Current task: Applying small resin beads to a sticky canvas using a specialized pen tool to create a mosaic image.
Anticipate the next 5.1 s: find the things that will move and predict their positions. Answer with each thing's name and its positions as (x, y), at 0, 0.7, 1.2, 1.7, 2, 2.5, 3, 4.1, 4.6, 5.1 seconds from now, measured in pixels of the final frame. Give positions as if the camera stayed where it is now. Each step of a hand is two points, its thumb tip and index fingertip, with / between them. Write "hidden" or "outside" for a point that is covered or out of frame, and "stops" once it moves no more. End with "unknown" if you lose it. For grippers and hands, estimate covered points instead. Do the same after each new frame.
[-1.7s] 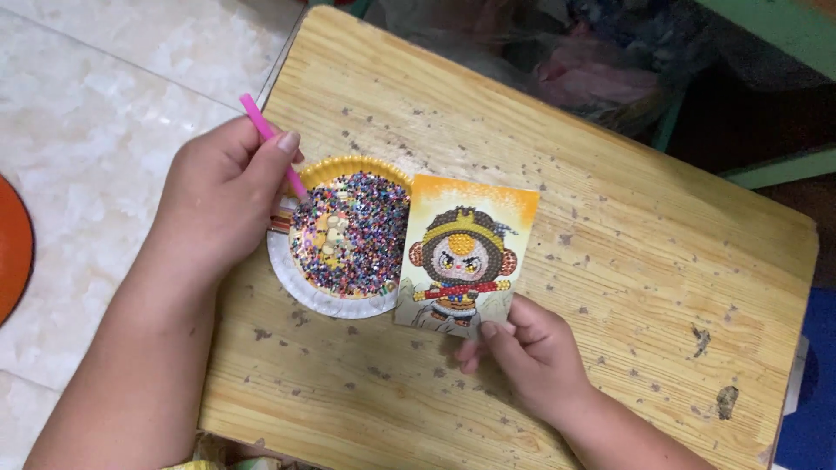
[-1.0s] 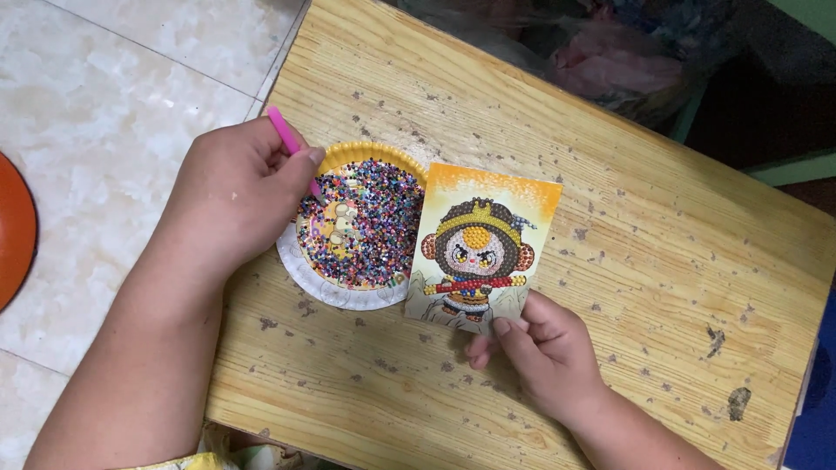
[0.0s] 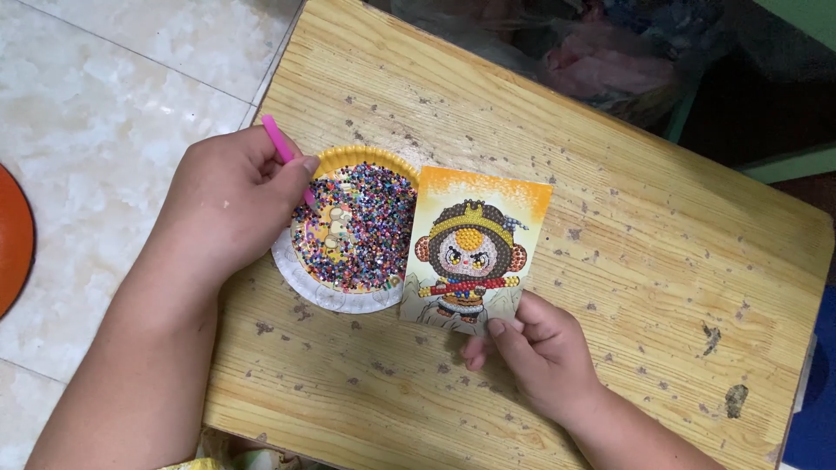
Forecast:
pink applicator pen: (289, 161) (284, 158) (284, 159) (285, 162) (284, 159) (288, 159) (288, 165) (301, 160) (299, 176) (297, 167)
left hand: (307, 163)/(306, 196) (298, 161)/(297, 192) (302, 160)/(301, 191) (301, 163)/(298, 195) (300, 161)/(299, 194) (304, 160)/(296, 193) (296, 173)/(304, 193) (322, 166)/(310, 203) (314, 179)/(301, 215) (318, 168)/(314, 202)

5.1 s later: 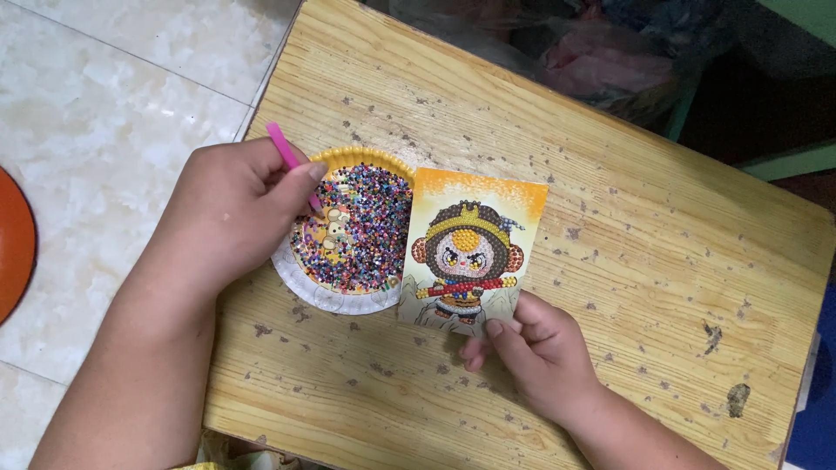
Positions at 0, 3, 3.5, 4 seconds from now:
pink applicator pen: (295, 167) hidden hidden (172, 189)
cartoon monkey mosaic card: (470, 253) (452, 255) (450, 258) (450, 266)
right hand: (490, 323)/(473, 321) (479, 323)/(467, 334) (479, 326)/(463, 332) (477, 332)/(463, 340)

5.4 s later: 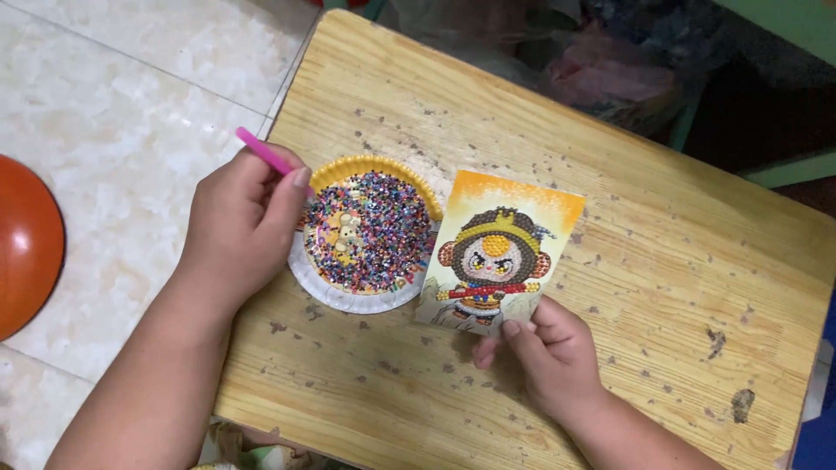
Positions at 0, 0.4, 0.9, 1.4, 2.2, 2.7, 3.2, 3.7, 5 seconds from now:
pink applicator pen: (276, 161) (306, 189) (360, 265) (366, 248) (341, 205) (334, 218) (307, 203) (341, 219) (408, 296)
left hand: (299, 177)/(301, 180) (320, 199)/(315, 221) (373, 269)/(356, 301) (376, 252)/(380, 280) (355, 208)/(374, 227) (346, 216)/(353, 238) (326, 197)/(337, 207) (361, 225)/(365, 234) (426, 299)/(441, 290)

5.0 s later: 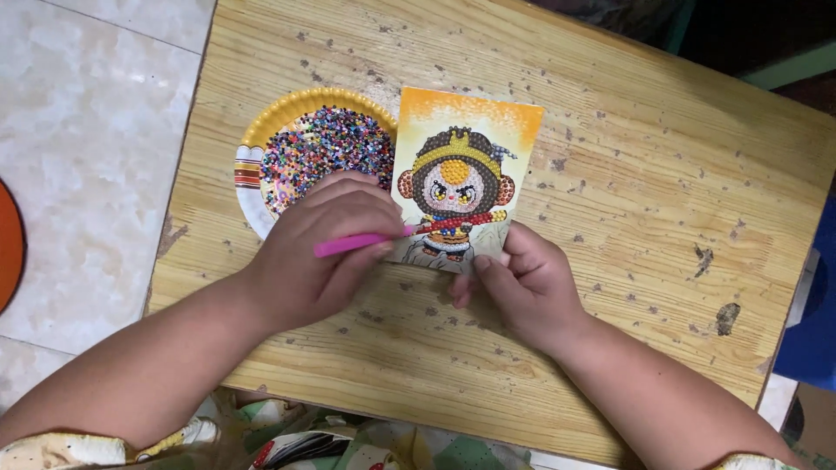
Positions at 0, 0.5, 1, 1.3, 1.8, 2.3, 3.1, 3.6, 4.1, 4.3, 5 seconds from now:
pink applicator pen: (366, 240) (367, 236) (373, 235) (373, 237) (305, 212) (314, 172) (300, 159) (260, 136) (300, 157) (303, 156) (363, 220)
cartoon monkey mosaic card: (461, 183) (460, 182) (458, 184) (455, 186) (446, 192) (445, 195) (447, 194) (469, 182) (472, 180) (471, 179) (464, 181)
left hand: (385, 242)/(402, 231) (388, 238)/(404, 222) (394, 239)/(408, 221) (399, 241)/(409, 222) (340, 210)/(349, 213) (329, 180)/(299, 212) (322, 163)/(339, 179) (283, 134)/(290, 148) (320, 160)/(327, 172) (322, 162)/(325, 170) (386, 227)/(395, 212)

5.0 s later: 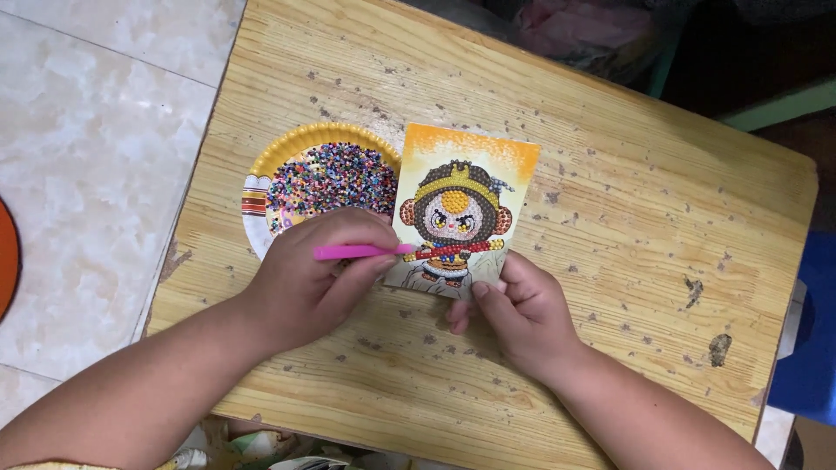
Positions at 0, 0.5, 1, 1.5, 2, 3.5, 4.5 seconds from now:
pink applicator pen: (364, 251) (370, 256) (373, 254) (231, 152) (286, 189) (395, 264) (399, 260)
cartoon monkey mosaic card: (460, 213) (458, 213) (458, 214) (462, 213) (463, 215) (444, 218) (444, 218)
left hand: (386, 257)/(396, 243) (392, 262)/(402, 247) (393, 260)/(403, 245) (270, 165)/(269, 163) (306, 205)/(304, 204) (426, 269)/(427, 262) (427, 262)/(427, 258)

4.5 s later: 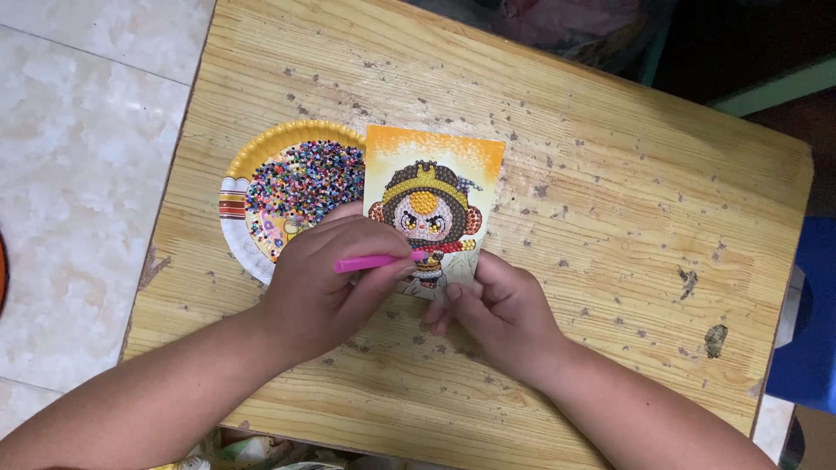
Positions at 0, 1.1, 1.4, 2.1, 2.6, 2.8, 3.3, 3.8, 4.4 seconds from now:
pink applicator pen: (379, 261) (239, 178) (248, 180) (374, 264) (386, 265) (387, 265) (382, 266) (167, 199) (209, 201)
left hand: (407, 263)/(408, 258) (266, 186)/(261, 185) (272, 191)/(265, 189) (410, 269)/(408, 263) (416, 269)/(413, 261) (418, 268)/(414, 261) (415, 267)/(412, 264) (199, 191)/(197, 194) (235, 203)/(222, 206)
right hand: (448, 287)/(433, 288) (458, 288)/(450, 297) (457, 288)/(445, 290) (448, 285)/(432, 286) (446, 284)/(431, 288) (446, 284)/(432, 288) (447, 285)/(432, 284) (454, 288)/(441, 288) (453, 290)/(446, 298)

